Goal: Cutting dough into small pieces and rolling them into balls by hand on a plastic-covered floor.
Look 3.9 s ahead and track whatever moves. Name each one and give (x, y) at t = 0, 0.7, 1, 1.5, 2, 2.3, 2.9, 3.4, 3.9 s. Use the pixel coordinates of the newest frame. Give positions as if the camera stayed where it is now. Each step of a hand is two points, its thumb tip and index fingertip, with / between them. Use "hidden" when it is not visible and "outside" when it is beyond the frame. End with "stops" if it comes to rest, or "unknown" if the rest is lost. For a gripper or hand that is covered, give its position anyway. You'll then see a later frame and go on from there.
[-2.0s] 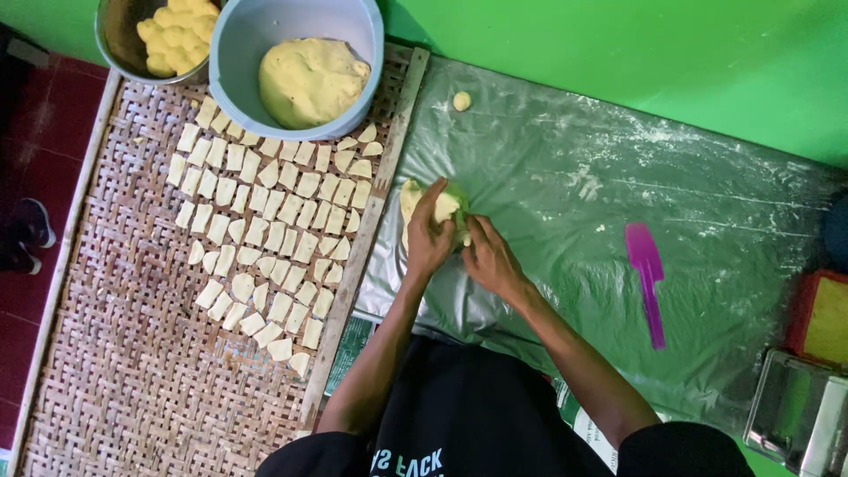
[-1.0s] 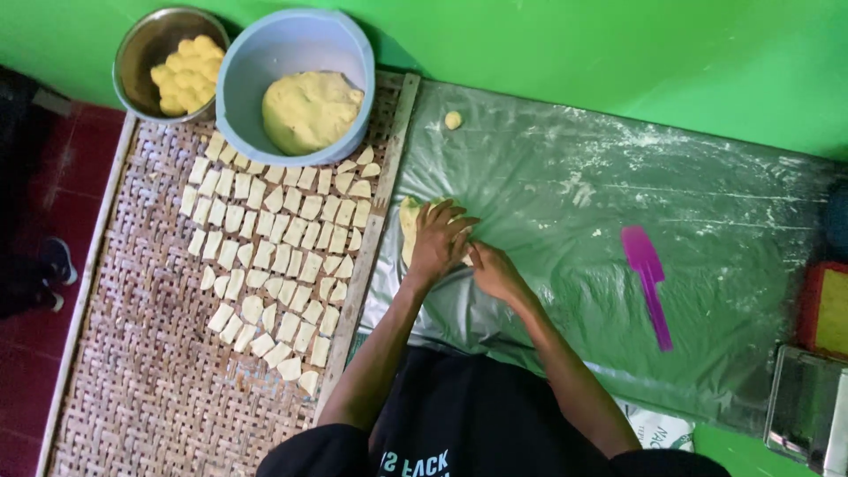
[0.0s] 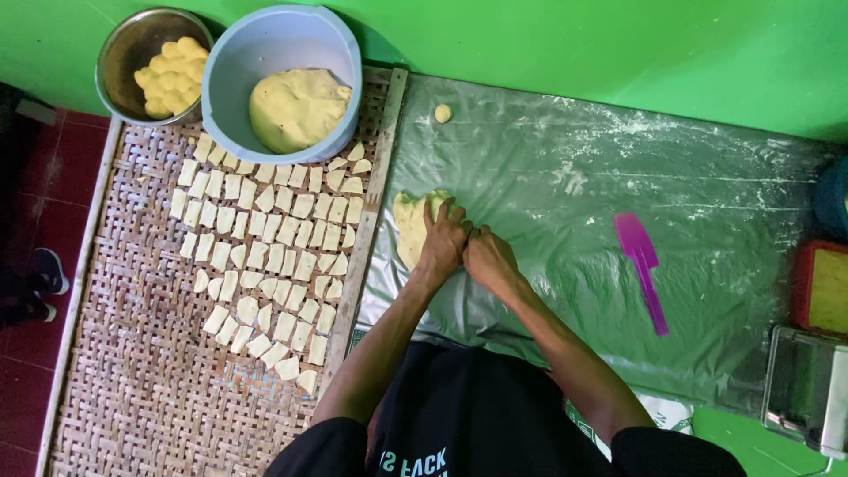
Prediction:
small yellow dough ball: hidden (470, 247) (490, 233) hidden hidden hidden hidden hidden hidden
left hand: (468, 236)/(469, 231) (463, 238)/(467, 228) (477, 245)/(473, 222) (482, 209)/(479, 212) (446, 209)/(456, 246) (493, 233)/(503, 222) (480, 221)/(495, 204) (467, 228)/(464, 208) (474, 238)/(475, 205)
right hand: (470, 250)/(476, 242) (470, 250)/(470, 251) (494, 230)/(473, 224) (468, 253)/(472, 225) (483, 242)/(489, 217) (495, 206)/(481, 194) (479, 206)/(472, 166) (449, 218)/(446, 168) (470, 223)/(464, 172)

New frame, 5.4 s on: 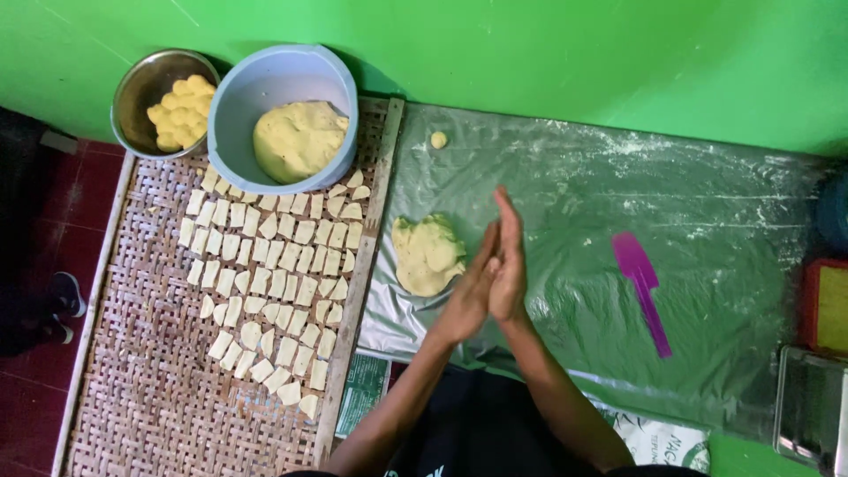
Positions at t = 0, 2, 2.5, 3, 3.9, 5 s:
small yellow dough ball: (493, 265) hidden hidden hidden hidden (435, 281)
left hand: (495, 266)/(493, 229) (456, 233)/(460, 209) (482, 240)/(491, 223) (462, 251)/(470, 230) (471, 255)/(480, 238) (427, 251)/(440, 217)
right hand: (501, 237)/(491, 193) (492, 244)/(484, 198) (491, 236)/(483, 193) (463, 265)/(456, 209) (481, 245)/(474, 200) (444, 256)/(439, 205)

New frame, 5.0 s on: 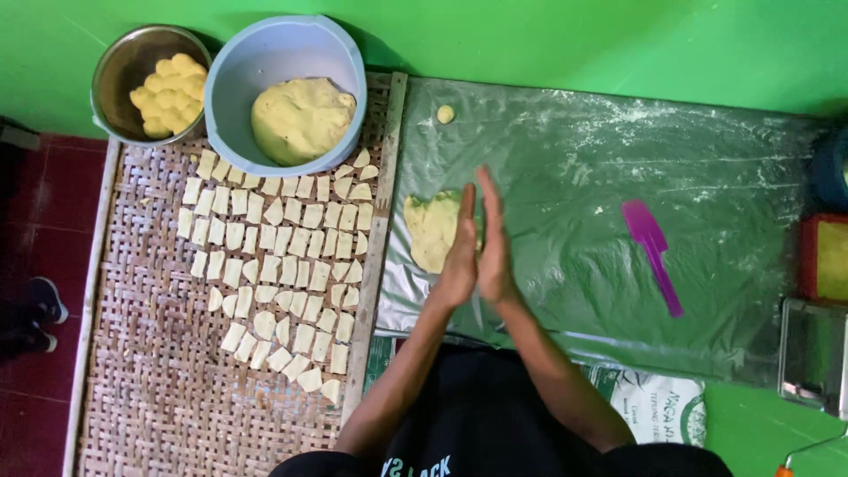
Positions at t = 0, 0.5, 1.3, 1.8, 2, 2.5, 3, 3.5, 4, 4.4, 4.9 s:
small yellow dough ball: (478, 246) (469, 251) (455, 259) (443, 270) (452, 269) (461, 269) (452, 273) (457, 276) (462, 278) (455, 278) hidden
left hand: (471, 216)/(472, 182) (445, 193)/(460, 178) (432, 203)/(451, 170) (406, 207)/(424, 166) (406, 203)/(421, 164) (402, 215)/(422, 167) (414, 236)/(438, 177) (408, 224)/(429, 178) (432, 237)/(454, 190) (425, 235)/(448, 187) (430, 240)/(442, 192)
right hand: (497, 218)/(478, 168) (506, 203)/(494, 157) (469, 227)/(457, 174) (448, 256)/(437, 188) (463, 250)/(455, 175) (479, 232)/(477, 172) unknown

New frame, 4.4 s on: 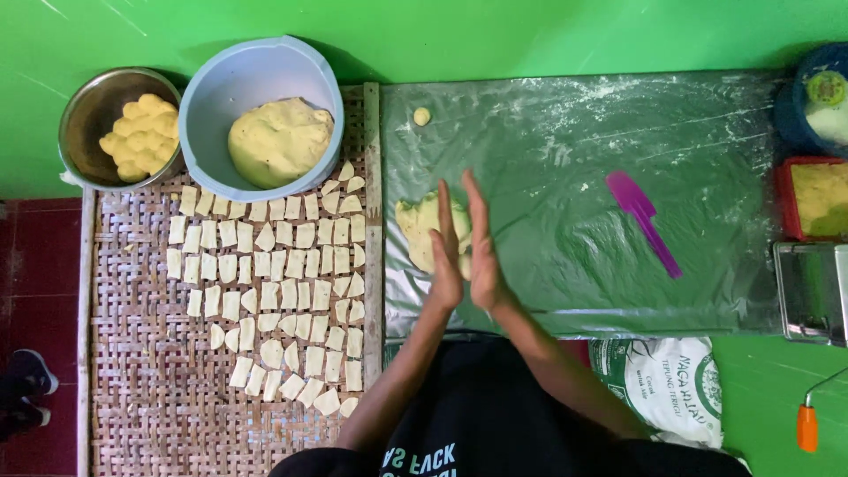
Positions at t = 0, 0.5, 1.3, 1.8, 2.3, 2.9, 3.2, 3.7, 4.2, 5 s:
small yellow dough ball: (465, 266) hidden hidden (457, 271) (467, 261) (470, 242) (472, 211) (467, 132) (456, 119) (450, 117)
left hand: (430, 228)/(443, 180) (436, 232)/(438, 186) (421, 230)/(417, 187) (430, 242)/(428, 197) (445, 237)/(438, 199) (452, 192)/(472, 179) (443, 170)/(474, 157) (480, 203)/(464, 185) (484, 204)/(464, 187) (467, 206)/(469, 181)

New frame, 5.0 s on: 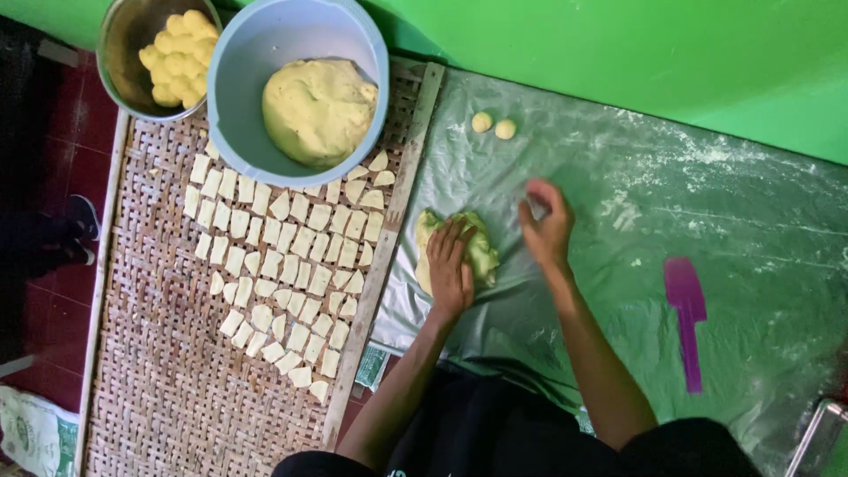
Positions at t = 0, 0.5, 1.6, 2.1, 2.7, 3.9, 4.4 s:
small yellow dough piece: hidden hidden (471, 293) (463, 305) (465, 304) (493, 345) (454, 324)
left hand: (464, 258)/(478, 226) (463, 306)/(464, 246) (474, 281)/(483, 264) (484, 274)/(478, 266) (479, 283)/(476, 262) (475, 280)/(473, 254) (465, 339)/(473, 289)
right hand: (517, 205)/(530, 184) (467, 282)/(490, 252) (463, 298)/(471, 295) (459, 314)/(464, 313) (454, 318)/(454, 287) (491, 353)/(494, 332) (439, 353)/(445, 332)

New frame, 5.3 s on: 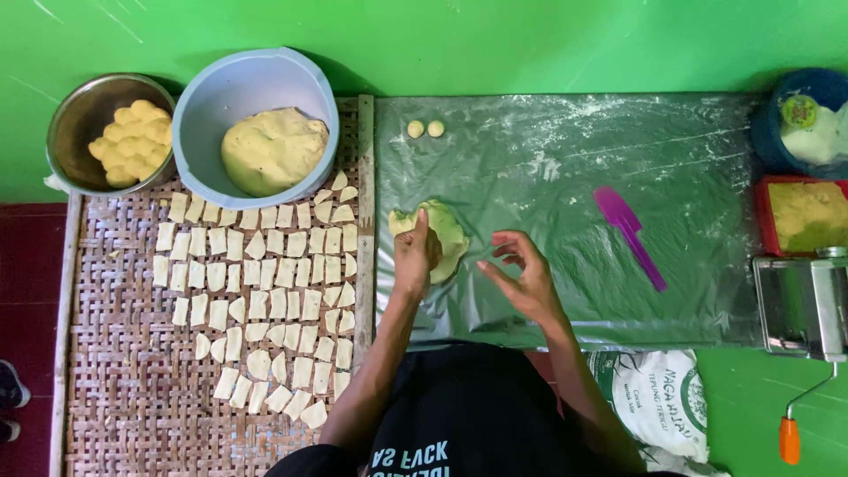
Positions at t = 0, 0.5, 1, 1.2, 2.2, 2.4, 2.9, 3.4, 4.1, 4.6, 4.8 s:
left hand: (422, 213)/(430, 257) (484, 236)/(483, 216) (478, 251)/(515, 233) (428, 225)/(465, 201) (445, 209)/(447, 180) (461, 209)/(468, 197) (460, 223)/(465, 187) (444, 201)/(445, 172) (465, 216)/(464, 189) (414, 203)/(422, 169) (423, 208)/(429, 169)
right hand: (477, 265)/(493, 233) (470, 223)/(472, 192) (438, 234)/(452, 166) (418, 257)/(435, 197) (424, 277)/(436, 196) (449, 232)/(458, 172) (481, 232)/(481, 158) (466, 231)/(460, 165) (450, 254)/(437, 178) (458, 246)/(447, 165) (444, 257)/(437, 180)

